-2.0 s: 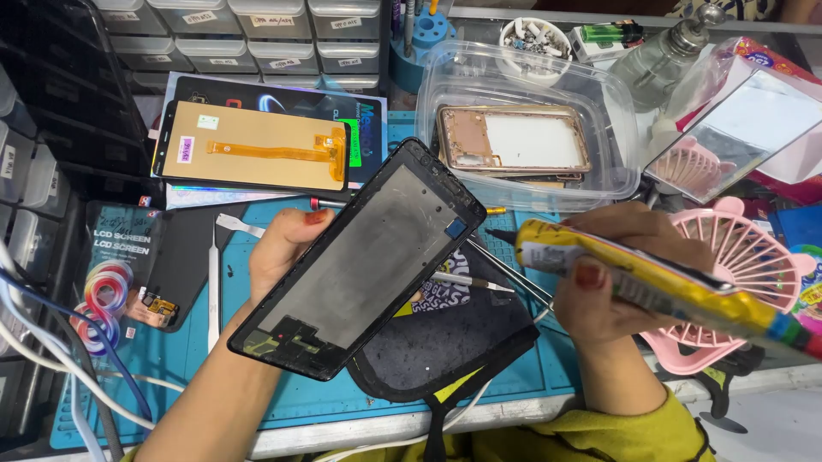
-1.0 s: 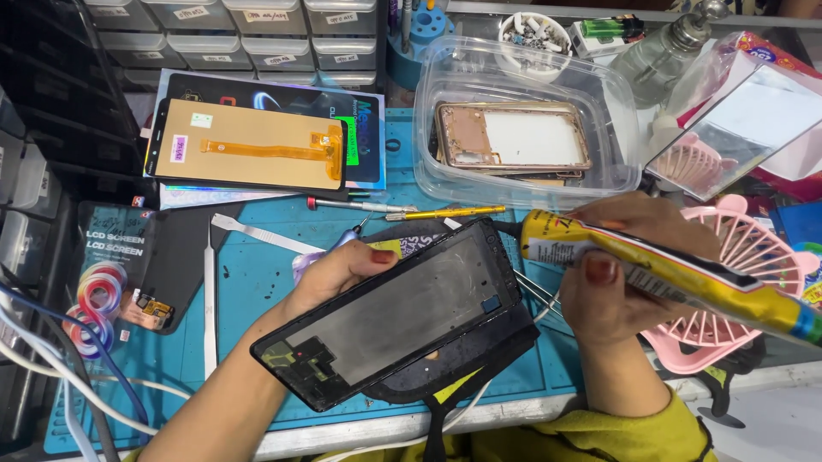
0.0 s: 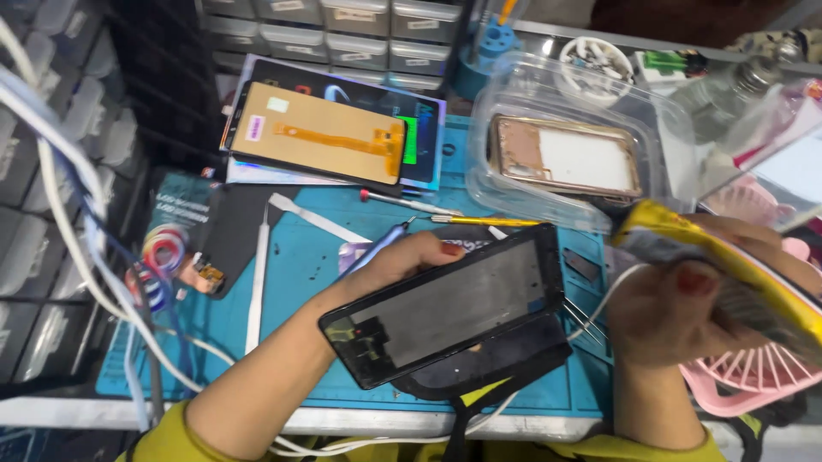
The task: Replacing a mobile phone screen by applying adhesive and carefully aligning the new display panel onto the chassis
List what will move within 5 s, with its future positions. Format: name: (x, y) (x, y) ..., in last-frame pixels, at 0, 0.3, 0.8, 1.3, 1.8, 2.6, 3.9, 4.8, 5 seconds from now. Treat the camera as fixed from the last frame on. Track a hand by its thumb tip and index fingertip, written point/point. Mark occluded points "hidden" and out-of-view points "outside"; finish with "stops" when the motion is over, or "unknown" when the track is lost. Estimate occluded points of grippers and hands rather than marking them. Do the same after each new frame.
black phone chassis: (444, 305) (453, 296) (450, 283) (425, 256) (430, 259) (428, 258) (392, 205) (374, 199) (381, 202)
yellow glue tube: (726, 267) (725, 211) (728, 199) (781, 263) (737, 280) (742, 287) (741, 261) (447, 298) (447, 298)
left hand: (462, 255)/(476, 274) (461, 239)/(482, 256) (453, 226)/(474, 245) (398, 211)/(444, 218) (401, 216)/(448, 222) (400, 215)/(451, 217) (354, 165)/(416, 160) (326, 155)/(381, 141) (335, 162)/(386, 146)
right hand: (705, 271)/(745, 267) (727, 251)/(772, 209) (736, 245)/(750, 209) (753, 256)/(783, 252) (667, 253)/(679, 240) (672, 261)/(812, 273) (707, 246)/(735, 225) (503, 235)/(495, 215) (496, 250)/(488, 219)

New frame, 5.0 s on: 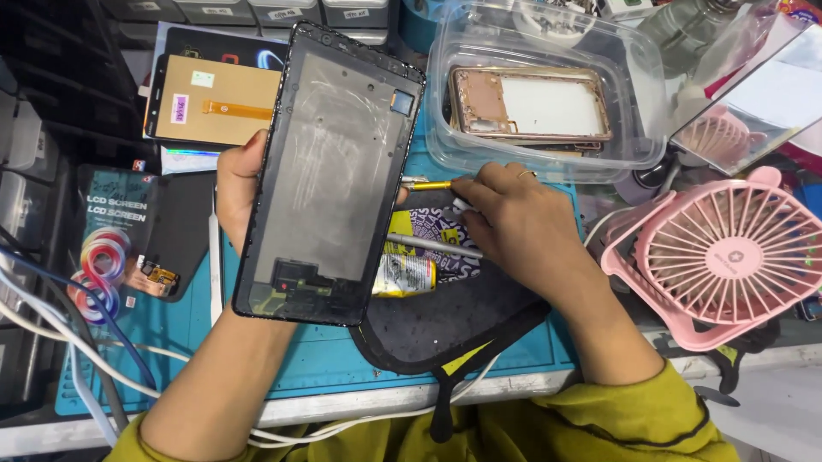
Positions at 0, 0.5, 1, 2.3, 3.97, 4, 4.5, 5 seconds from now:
black phone chassis: (330, 177) (360, 196) (378, 207) (380, 203) stops
small white glue cap: (461, 204) (473, 241) (487, 277) (477, 277) stops
left hand: (268, 136)/(328, 113) (311, 154)/(356, 145) (336, 160)/(395, 152) (337, 166)/(375, 159) (337, 160)/(381, 149) (338, 159)/(381, 149) (337, 160)/(392, 151) (336, 161)/(394, 151)
right hand: (468, 216)/(457, 184) (483, 252)/(458, 241) (502, 280)/(490, 277) (490, 284)/(499, 283) (483, 283)/(494, 278) stops

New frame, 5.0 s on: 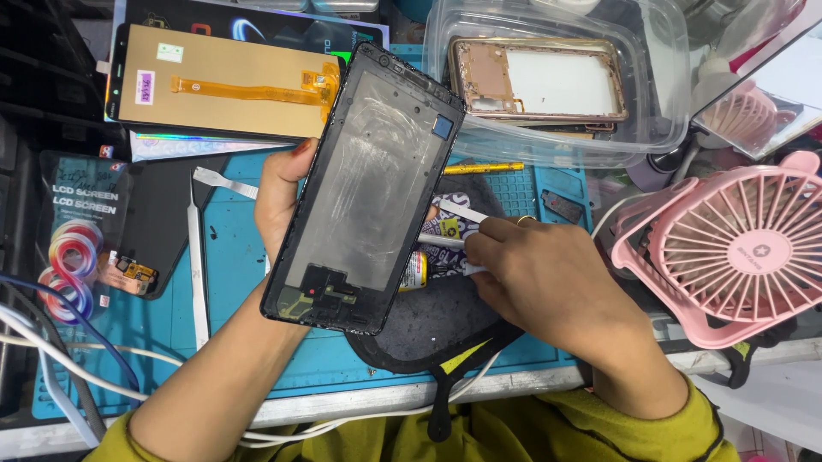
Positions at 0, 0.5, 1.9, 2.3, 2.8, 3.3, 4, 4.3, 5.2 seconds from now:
black phone chassis: (363, 190) (363, 187) (367, 196) (248, 150) (66, 127) (89, 131) (104, 130) (154, 126) (220, 158)
replacement display panel with orange flex cable: (222, 85) (222, 85) (222, 85) (222, 85) (222, 85) (290, 96) (308, 107) (316, 113) outside
small white glue cap: (473, 269) (472, 266) hidden (388, 260) (376, 262) stops
left hand: (317, 149)/(384, 136) (316, 147)/(376, 135) (325, 154)/(350, 178) (125, 102)/(212, 84) outside/(98, 26) outside/(123, 26) outside/(149, 45) (38, 79)/(112, 48) (109, 100)/(202, 64)
right hand: (482, 274)/(492, 268) (477, 273)/(492, 273) (436, 274)/(429, 265) (390, 264)/(375, 250) (345, 164)/(342, 115) (343, 152)/(336, 47) (331, 175)/(308, 76) (327, 161)/(302, 103) (536, 73)/(557, 7)

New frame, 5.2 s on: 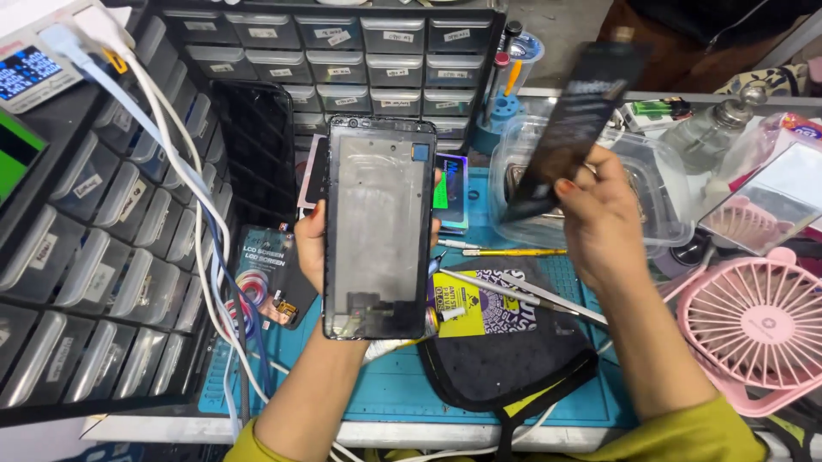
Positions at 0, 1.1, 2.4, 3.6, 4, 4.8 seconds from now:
black phone chassis: (378, 227) (390, 205) (378, 199) (363, 190) (371, 191) (420, 204)
replacement display panel with orange flex cable: (574, 132) (629, 183) (474, 244) (470, 247) (468, 248) (513, 219)
left hand: (336, 195)/(378, 179) (353, 190)/(407, 166) (369, 233)/(357, 155) (355, 223)/(348, 144) (369, 235)/(348, 150) (428, 255)/(381, 160)
right hand: (564, 187)/(574, 152) (639, 241)/(568, 172) (486, 318)/(481, 234) (483, 322)/(482, 234) (481, 323)/(480, 235) (515, 289)/(507, 211)

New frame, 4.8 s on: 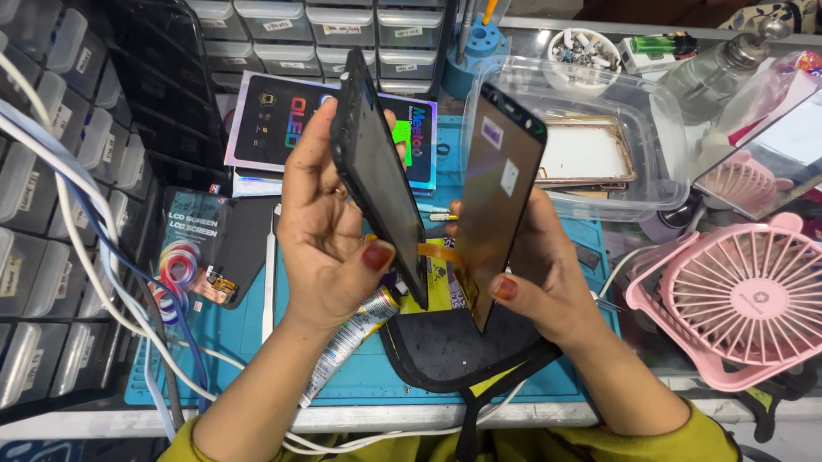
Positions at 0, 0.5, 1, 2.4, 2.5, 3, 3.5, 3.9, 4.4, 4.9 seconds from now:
black phone chassis: (379, 173) (400, 177) (405, 180) (404, 183) (402, 183) (403, 185) (415, 192) (416, 192) (430, 199) (450, 227)
replacement display panel with orange flex cable: (498, 199) (465, 196) (454, 197) (446, 182) (442, 182) (430, 180) (437, 183) (442, 183) (446, 194) (480, 220)
left hand: (387, 245)/(328, 112) (407, 253)/(350, 109) (406, 249)/(361, 109) (401, 219)/(384, 117) (402, 219)/(386, 116) (407, 215)/(384, 110) (417, 220)/(387, 111) (417, 225)/(385, 110) (427, 242)/(397, 113) (414, 199)/(394, 170)
right hand: (498, 280)/(492, 178) (465, 285)/(502, 165) (455, 287)/(500, 163) (430, 270)/(499, 154) (428, 265)/(498, 151) (425, 265)/(491, 152) (427, 268)/(493, 153) (432, 270)/(504, 152) (437, 276)/(501, 155) (479, 291)/(460, 184)

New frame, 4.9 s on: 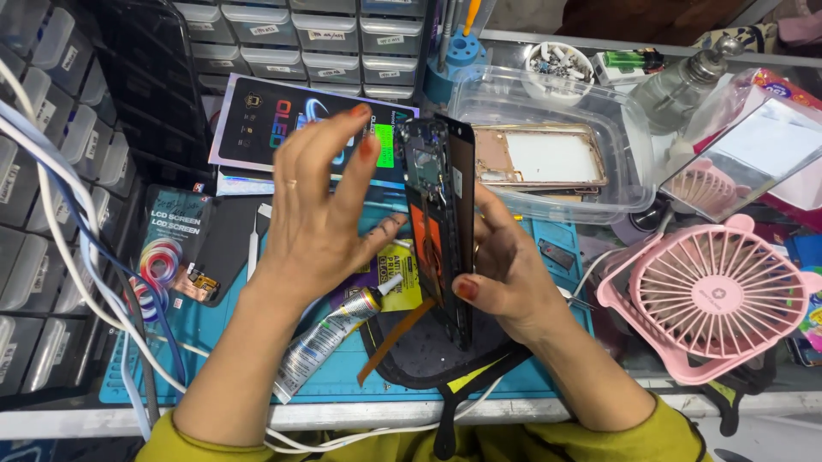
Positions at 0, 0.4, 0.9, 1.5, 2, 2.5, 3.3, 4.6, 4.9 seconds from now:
black phone chassis: (433, 225) (436, 259) (437, 260) (435, 257) (419, 296) (423, 295) (426, 287) stops
replacement display panel with orange flex cable: (461, 218) (454, 259) (461, 259) (454, 262) (436, 302) (443, 301) (440, 289) stops
left hand: (399, 200)/(379, 167) (445, 213)/(466, 226) (449, 237)/(470, 239) (432, 216)/(442, 212) (446, 302)/(450, 210) (449, 315)/(457, 207) (408, 293)/(452, 204) (423, 288)/(453, 199) (413, 280)/(454, 200)
right hand: (458, 284)/(443, 186) (453, 294)/(433, 209) (463, 288)/(436, 199) (550, 230)/(464, 177) (436, 335)/(461, 226) (443, 333)/(463, 231) (439, 327)/(459, 226) (435, 317)/(453, 223) (436, 317)/(453, 226)

